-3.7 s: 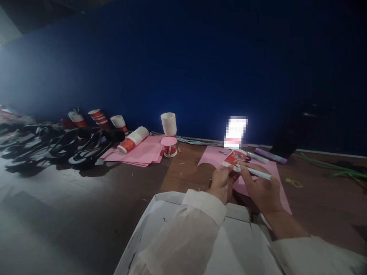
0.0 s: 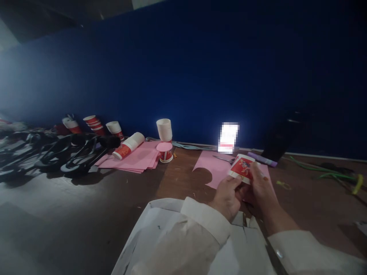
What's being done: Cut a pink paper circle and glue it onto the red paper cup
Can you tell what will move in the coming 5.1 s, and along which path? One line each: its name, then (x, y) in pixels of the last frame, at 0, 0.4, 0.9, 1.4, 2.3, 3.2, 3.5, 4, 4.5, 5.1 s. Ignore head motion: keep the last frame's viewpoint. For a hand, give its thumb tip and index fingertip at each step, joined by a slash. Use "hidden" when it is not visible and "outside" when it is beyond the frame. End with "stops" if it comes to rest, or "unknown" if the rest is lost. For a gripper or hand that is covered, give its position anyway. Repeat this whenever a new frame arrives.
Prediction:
red and white paper cup: (243, 169) (249, 168) (241, 167) (227, 161) stops
white marker with orange end: (263, 175) (263, 174) (263, 174) (249, 185) (249, 182) (247, 181) (248, 181) (252, 181) (250, 180) (250, 180)
left hand: (244, 175)/(242, 175) (258, 186)/(254, 177) (241, 175)/(239, 177) (231, 171)/(230, 171) (236, 171)/(233, 173) (236, 173)/(235, 172) (236, 173)/(235, 170) (235, 170)/(230, 171) stops

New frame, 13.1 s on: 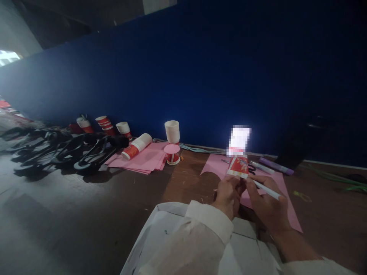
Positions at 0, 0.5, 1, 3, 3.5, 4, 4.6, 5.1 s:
red and white paper cup: (239, 167) (239, 167) (238, 167) (244, 167) (247, 169) (234, 164) stops
left hand: (243, 175)/(240, 177) (244, 175)/(241, 177) (242, 173)/(238, 179) (244, 178)/(246, 176) (245, 178)/(247, 178) (234, 173)/(234, 174) stops

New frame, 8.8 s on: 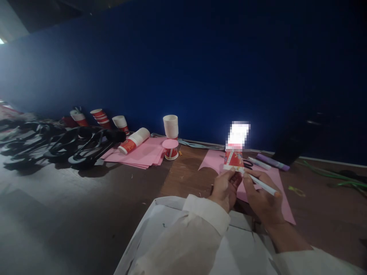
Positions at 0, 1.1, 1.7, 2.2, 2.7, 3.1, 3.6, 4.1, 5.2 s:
white marker with orange end: (263, 185) (263, 185) (263, 185) (262, 185) (267, 186) (265, 185) (264, 185) (264, 186) (270, 188)

